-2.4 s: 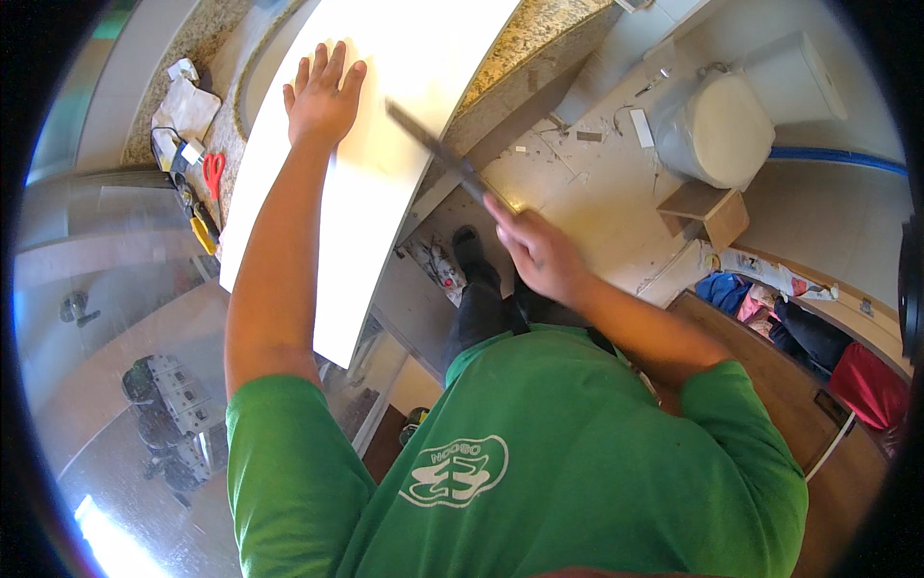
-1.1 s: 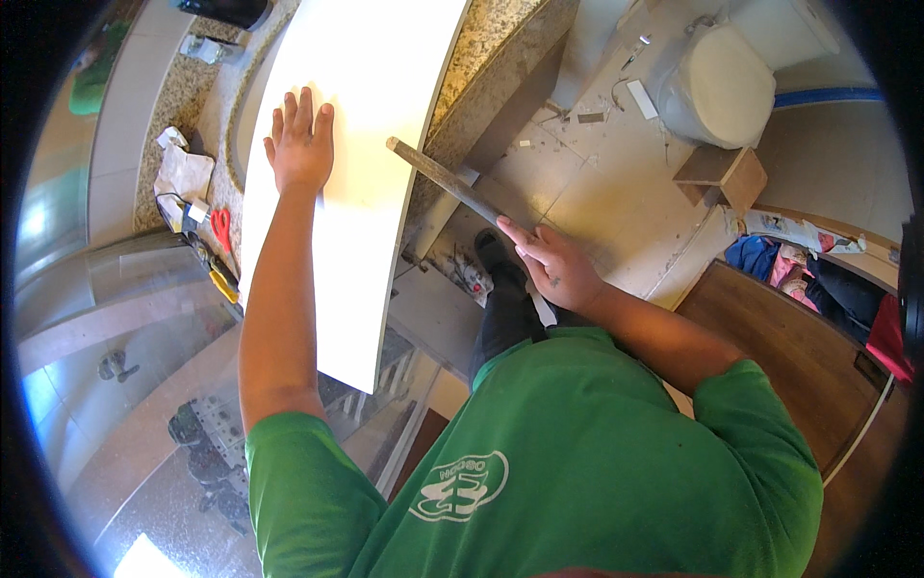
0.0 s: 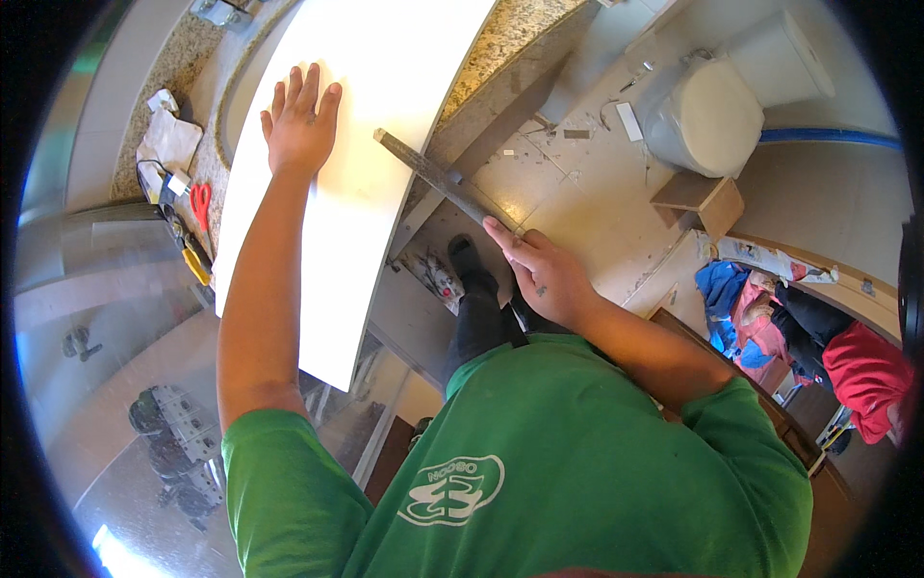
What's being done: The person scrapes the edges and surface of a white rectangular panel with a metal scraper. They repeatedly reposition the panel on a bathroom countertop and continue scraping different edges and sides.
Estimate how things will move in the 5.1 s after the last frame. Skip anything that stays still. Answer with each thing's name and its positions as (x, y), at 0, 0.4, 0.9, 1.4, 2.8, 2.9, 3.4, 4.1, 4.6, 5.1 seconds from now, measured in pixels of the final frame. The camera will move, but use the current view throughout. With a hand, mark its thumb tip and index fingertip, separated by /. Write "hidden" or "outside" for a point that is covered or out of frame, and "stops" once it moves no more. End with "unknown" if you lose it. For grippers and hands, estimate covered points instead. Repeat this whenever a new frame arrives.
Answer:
long metal file scraper with black handle: (445, 184) (481, 61) (439, 201) (450, 179) (463, 113) (444, 184) (425, 191) (500, 130) (492, 37) (485, 47)
right hand: (518, 240)/(488, 196) (512, 137)/(510, 97) (510, 271)/(477, 230) (514, 246)/(489, 195) (525, 191)/(498, 141) (521, 240)/(489, 193) (509, 248)/(475, 207) (545, 207)/(533, 163) (528, 109)/(516, 65) (531, 116)/(514, 75)

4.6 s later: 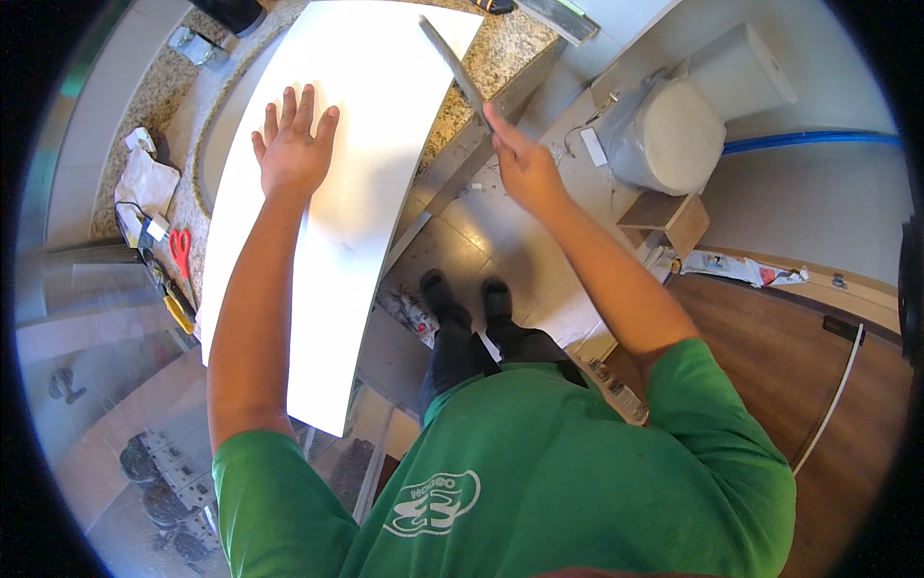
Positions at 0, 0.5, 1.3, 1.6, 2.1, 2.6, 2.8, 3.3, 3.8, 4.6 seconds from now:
white rectangular panel: hidden hidden hidden hidden hidden hidden (323, 189) (322, 189) (321, 188) (319, 169)
long metal file scraper with black handle: (465, 82) (459, 93) (466, 137) (476, 61) (488, 52) (480, 50) (472, 106) (452, 151) (448, 216) (604, 263)
right hand: (500, 154)/(488, 110) (503, 161)/(487, 121) (508, 201)/(495, 160) (507, 127)/(497, 88) (513, 113)/(508, 75) (509, 116)/(502, 79) (516, 162)/(503, 124) (519, 224)/(494, 181) (521, 273)/(502, 235) (606, 319)/(610, 293)

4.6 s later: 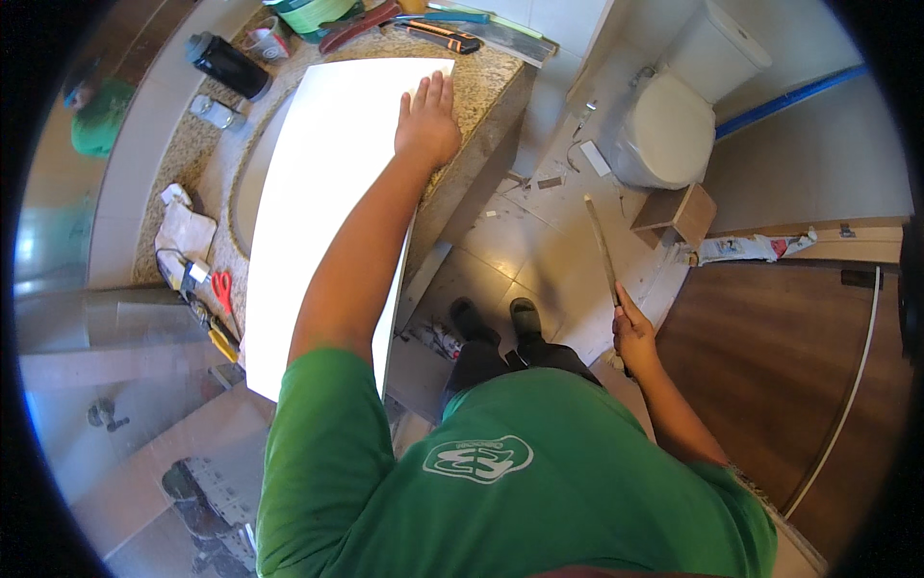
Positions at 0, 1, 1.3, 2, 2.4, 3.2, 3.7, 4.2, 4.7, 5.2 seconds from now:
white rectangular panel: (339, 210) (328, 255) (328, 255) (323, 252) (326, 258) (331, 245) stops
long metal file scraper with black handle: (605, 260) (472, 193) (452, 156) (443, 115) (464, 96) (588, 237) (583, 241) (582, 253) (604, 275) (604, 247)
left hand: (451, 114)/(444, 77) (430, 428)/(406, 424) (367, 430)/(383, 416) (367, 416)/(374, 408) (370, 414)/(378, 409) (351, 422)/(362, 416) (370, 423)/(388, 417) (471, 324)/(464, 296) (526, 264)/(540, 221) (451, 314)/(438, 312)
right hand: (615, 312)/(616, 287) (528, 244)/(506, 210) (502, 206)/(480, 172) (489, 165)/(470, 134) (498, 146)/(483, 115) (607, 276)/(612, 280) (590, 278)/(604, 284) (588, 284)/(590, 287) (616, 309)/(610, 305) (616, 298)/(619, 299)

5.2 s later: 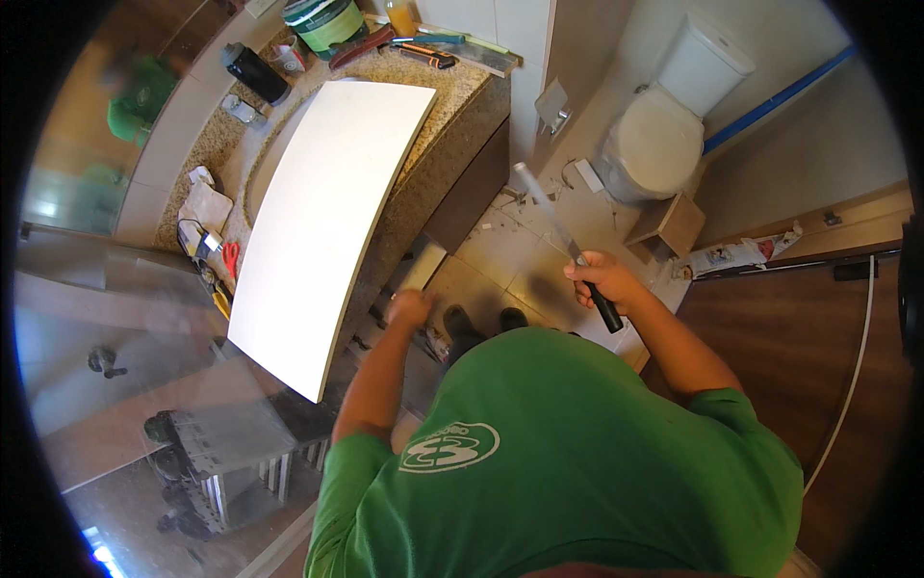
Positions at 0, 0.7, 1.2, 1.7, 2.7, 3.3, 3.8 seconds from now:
long metal file scraper with black handle: (557, 228) (632, 286) (587, 271) (492, 148) (444, 109) (438, 124) (462, 106)
left hand: (431, 303)/(421, 303) (443, 286)/(466, 281) (449, 327)/(446, 330) (378, 140)/(358, 115) (371, 146)/(354, 115) unknown
right hand: (570, 276)/(575, 279) (633, 317)/(647, 317) (592, 301)/(595, 301) (512, 193)/(509, 163) (470, 146)/(459, 120) (467, 158)/(455, 131) (478, 140)/(472, 118)

